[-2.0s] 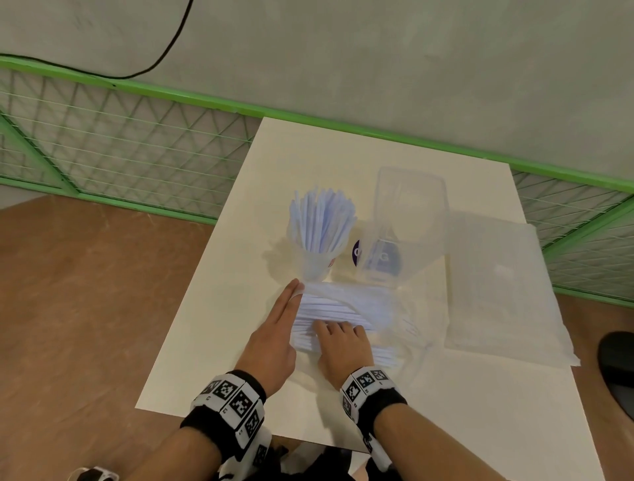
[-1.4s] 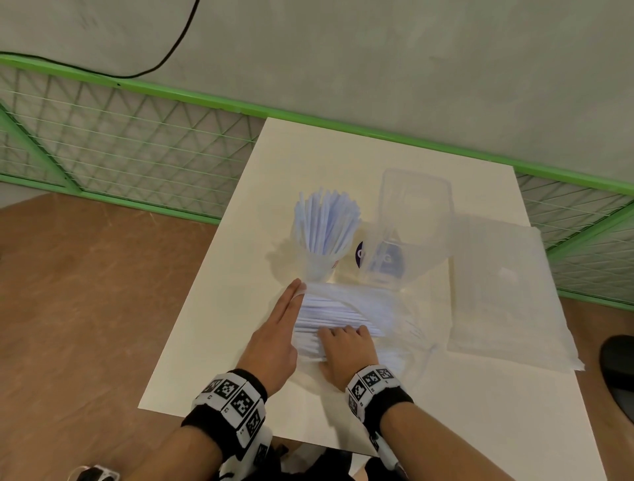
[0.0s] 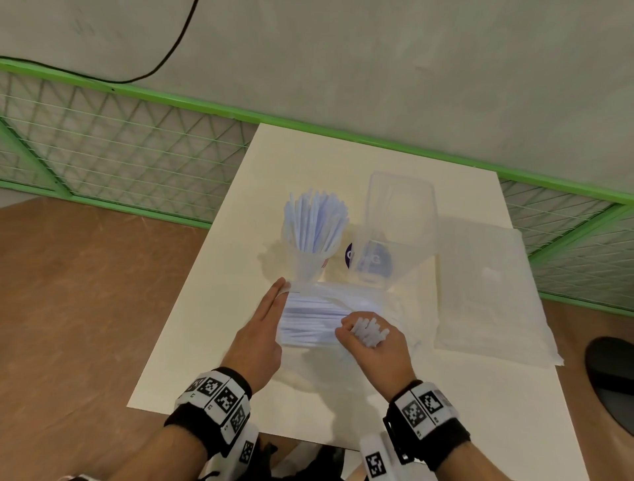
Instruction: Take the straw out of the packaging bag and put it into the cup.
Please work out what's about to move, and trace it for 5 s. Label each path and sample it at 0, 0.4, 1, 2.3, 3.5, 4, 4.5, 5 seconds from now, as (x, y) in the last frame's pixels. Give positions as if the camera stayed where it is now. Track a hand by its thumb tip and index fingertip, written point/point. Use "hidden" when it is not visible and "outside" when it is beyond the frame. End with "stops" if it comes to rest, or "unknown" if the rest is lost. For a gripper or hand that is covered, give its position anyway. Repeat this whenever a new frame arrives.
bunch of pale blue wrapped straws: (368, 334) (368, 332) (364, 175) (303, 221) hidden hidden hidden hidden
bunch of pale blue wrapped straws: hidden hidden hidden hidden hidden (335, 347) (348, 342) (363, 330)
right hand: (340, 332)/(345, 333) (358, 324)/(363, 341) (358, 156)/(370, 164) (307, 206)/(293, 193) (321, 346)/(310, 333) (317, 349)/(310, 332) (315, 340)/(323, 344) (333, 319)/(334, 326)

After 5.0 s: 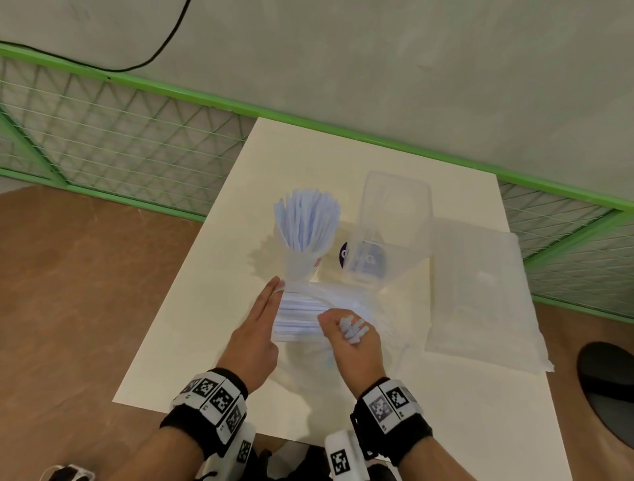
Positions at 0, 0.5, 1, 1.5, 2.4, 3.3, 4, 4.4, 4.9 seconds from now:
bunch of pale blue wrapped straws: (352, 332) (349, 335) (350, 195) hidden hidden hidden hidden hidden hidden
right hand: (323, 320)/(323, 327) (338, 328)/(355, 348) (343, 184)/(353, 198) (302, 213)/(334, 165) (288, 239)/(285, 209) (298, 289)/(283, 296) (315, 338)/(303, 324) (311, 338)/(304, 322) (303, 347)/(302, 329)

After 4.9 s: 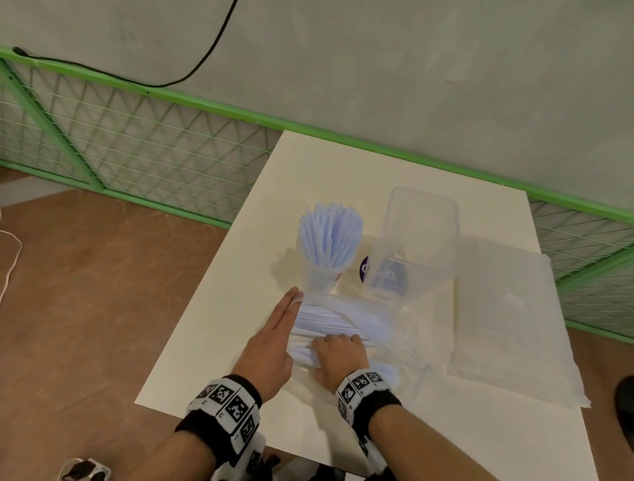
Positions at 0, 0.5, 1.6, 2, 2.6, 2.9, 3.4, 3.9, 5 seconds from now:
bunch of pale blue wrapped straws: (343, 364) (352, 368) (358, 337) (366, 209) (341, 218) hidden hidden hidden hidden
right hand: (320, 361)/(320, 343) (317, 361)/(323, 356) (340, 327)/(353, 338) (346, 201)/(354, 200) (322, 214)/(329, 205) (325, 234)/(364, 160) (314, 258)/(336, 209) (294, 261)/(313, 212) (321, 366)/(312, 339)

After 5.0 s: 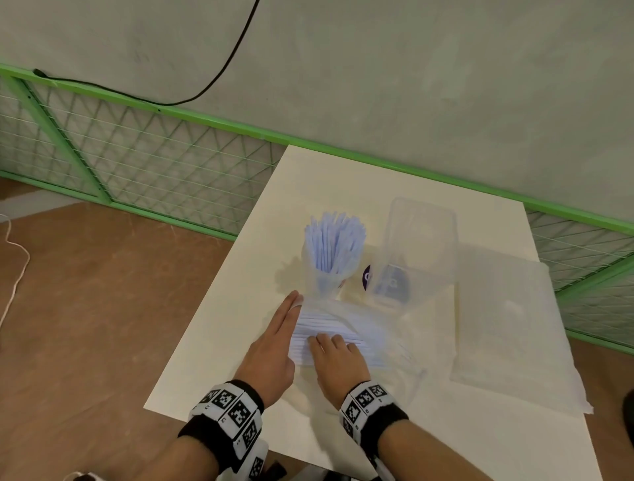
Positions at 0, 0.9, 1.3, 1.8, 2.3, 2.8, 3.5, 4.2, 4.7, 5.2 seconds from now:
bunch of pale blue wrapped straws: hidden hidden hidden (343, 363) (347, 360) (358, 355) (364, 335) (348, 226) (348, 245) hidden
left hand: (280, 361)/(304, 300) (277, 364)/(300, 303) (276, 364)/(299, 303) (278, 363)/(299, 301) (273, 361)/(291, 299) (271, 361)/(289, 298) (275, 359)/(294, 298) stops
right hand: (326, 372)/(316, 346) (320, 363)/(319, 341) (332, 356)/(322, 336) (330, 358)/(325, 345) (327, 361)/(328, 345) (330, 349)/(335, 351) (356, 320)/(357, 328) (336, 210)/(340, 215) (340, 218)/(367, 177) (340, 243)/(346, 201)

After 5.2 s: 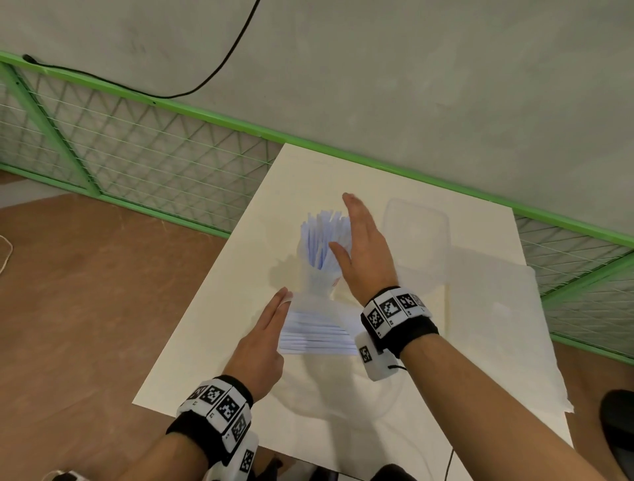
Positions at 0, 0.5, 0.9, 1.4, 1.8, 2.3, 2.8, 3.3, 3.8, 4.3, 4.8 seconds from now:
bunch of pale blue wrapped straws: hidden hidden hidden hidden hidden hidden (342, 361) (346, 356) (361, 349) (374, 346) (385, 291)
left hand: (270, 352)/(291, 294) (270, 351)/(292, 292) (268, 350)/(292, 291) (277, 350)/(299, 292) (287, 357)/(318, 297) (287, 359)/(311, 299) (285, 359)/(310, 297) (282, 359)/(306, 297) (284, 357)/(307, 295) (283, 354)/(308, 294) (282, 352)/(305, 292)
right hand: (336, 241)/(343, 200) (318, 258)/(327, 223) (304, 249)/(311, 214) (324, 220)/(328, 199) (335, 351)/(315, 334) (339, 385)/(332, 371) (331, 363)/(331, 355) (331, 355)/(337, 353) (338, 349)/(350, 358) (363, 339)/(371, 356) (375, 274)/(376, 276)

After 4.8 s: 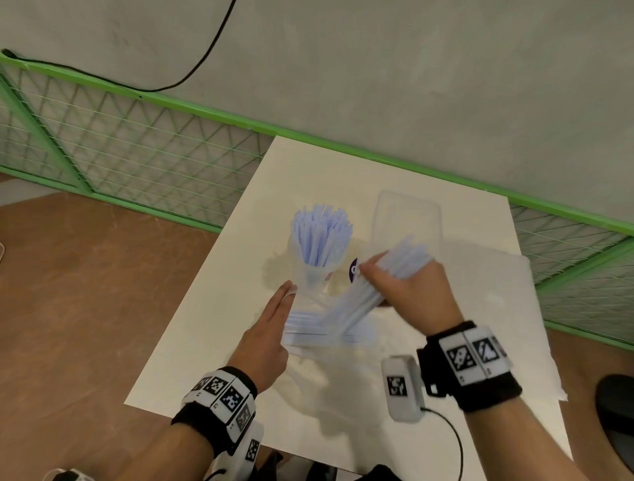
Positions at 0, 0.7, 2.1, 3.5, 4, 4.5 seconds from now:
bunch of pale blue wrapped straws: (374, 287) (333, 223) hidden hidden hidden hidden
bunch of pale blue wrapped straws: hidden hidden hidden hidden (319, 339) (322, 353)
right hand: (364, 269)/(365, 271) (315, 220)/(321, 213) (297, 256)/(298, 226) (309, 348)/(303, 333) (311, 344)/(303, 331) (299, 354)/(303, 343)

